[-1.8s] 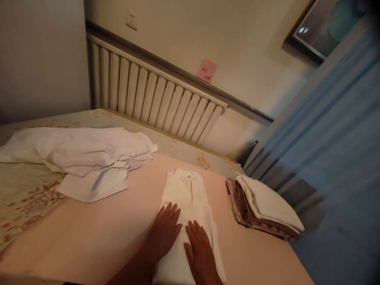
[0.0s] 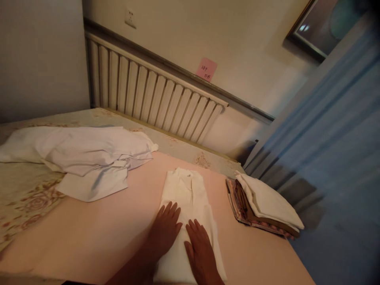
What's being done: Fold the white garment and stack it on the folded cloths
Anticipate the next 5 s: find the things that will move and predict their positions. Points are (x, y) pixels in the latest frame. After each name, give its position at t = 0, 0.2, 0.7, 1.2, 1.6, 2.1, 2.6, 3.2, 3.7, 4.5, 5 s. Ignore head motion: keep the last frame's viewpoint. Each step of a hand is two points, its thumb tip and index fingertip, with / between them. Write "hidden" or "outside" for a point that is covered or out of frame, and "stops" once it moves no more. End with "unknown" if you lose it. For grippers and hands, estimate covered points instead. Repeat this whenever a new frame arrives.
left hand: (179, 222)/(181, 209) (179, 222)/(181, 209) (179, 222)/(182, 209) (178, 222)/(181, 210) (179, 222)/(181, 210) (178, 221)/(181, 209) (168, 214)/(172, 207) (169, 254)/(174, 235) (165, 276)/(174, 246) (153, 270)/(169, 251) (146, 249)/(171, 237)
right hand: (188, 243)/(186, 225) (188, 242)/(186, 225) (188, 242)/(186, 225) (188, 253)/(187, 233) (200, 247)/(200, 227) (201, 236)/(200, 220) (201, 235)/(200, 220) (201, 235)/(200, 221) (206, 241)/(206, 225) (223, 268)/(217, 250) (224, 249)/(214, 238)

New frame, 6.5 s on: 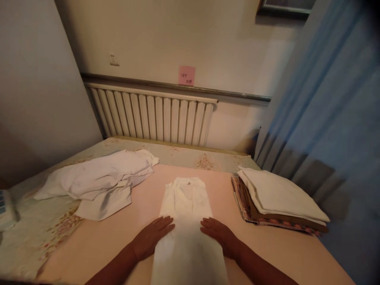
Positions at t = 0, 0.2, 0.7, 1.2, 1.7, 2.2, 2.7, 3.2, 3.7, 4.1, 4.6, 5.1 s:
white garment: (188, 230) (188, 242) (188, 230) (187, 226) (191, 236) stops
left hand: (164, 240)/(174, 226) (160, 265)/(172, 248) (169, 229)/(168, 238) (161, 229)/(161, 235) (162, 245)/(161, 242) (195, 235)/(196, 221) (196, 235)/(197, 221) (193, 238)/(196, 222) (189, 235)/(190, 220) (185, 233)/(184, 217) (180, 233)/(176, 218) (179, 233)/(177, 218)
right hand: (210, 248)/(201, 230) (216, 272)/(206, 251) (207, 235)/(210, 243) (211, 230)/(211, 236) (225, 241)/(223, 242) (225, 240)/(222, 237) (228, 243)/(226, 234) (197, 236)/(192, 224) (199, 234)/(198, 222) (203, 234)/(203, 221) (210, 239)/(211, 225) (183, 235)/(184, 220)

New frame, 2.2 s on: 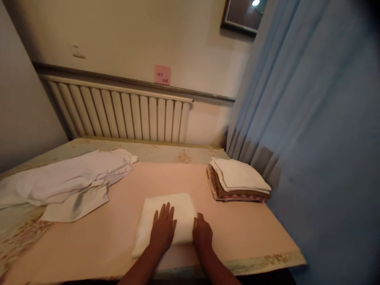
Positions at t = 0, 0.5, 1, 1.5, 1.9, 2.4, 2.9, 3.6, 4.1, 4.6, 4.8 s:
left hand: (173, 219)/(174, 208) (173, 219)/(174, 208) (171, 222)/(174, 209) (168, 220)/(168, 207) (164, 219)/(163, 206) (159, 220)/(156, 208) (158, 220)/(156, 208) (158, 220)/(155, 208) (170, 214)/(169, 202) (161, 211)/(158, 200) (158, 214)/(156, 203)
right hand: (198, 218)/(197, 217) (200, 220)/(200, 214) (174, 218)/(169, 209) (176, 217)/(176, 208) (180, 217)/(180, 207) (186, 220)/(188, 209) (162, 221)/(163, 208) (178, 208)/(181, 200) stops

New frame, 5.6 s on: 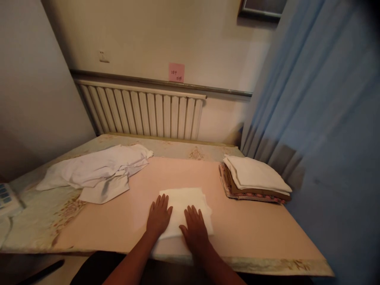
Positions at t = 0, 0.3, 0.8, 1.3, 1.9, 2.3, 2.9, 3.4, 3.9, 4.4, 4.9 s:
left hand: (170, 207)/(168, 197) (170, 207)/(168, 197) (177, 206)/(176, 196) (181, 214)/(183, 202) (179, 210)/(179, 199) stops
right hand: (183, 224)/(185, 210) (183, 231)/(185, 214) (184, 233)/(187, 215) stops

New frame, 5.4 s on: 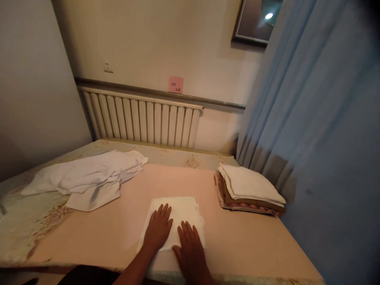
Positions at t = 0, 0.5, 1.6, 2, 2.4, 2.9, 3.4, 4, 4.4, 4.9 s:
right hand: (174, 246)/(178, 228) (174, 246)/(177, 228) (174, 246)/(178, 228) (174, 247)/(178, 229) (174, 246)/(178, 228) (174, 247)/(178, 228) (174, 247)/(178, 228) (175, 249)/(178, 231) (181, 238)/(180, 227) (176, 225)/(174, 214)

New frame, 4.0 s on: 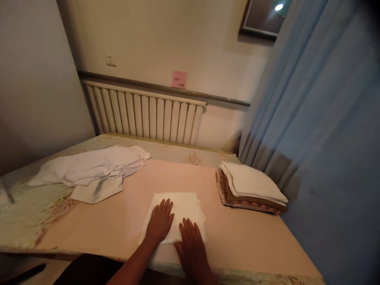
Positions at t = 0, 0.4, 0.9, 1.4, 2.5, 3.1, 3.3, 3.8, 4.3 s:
right hand: (176, 242)/(179, 225) (182, 232)/(181, 221) (177, 219)/(175, 209) (178, 220)/(177, 210) stops

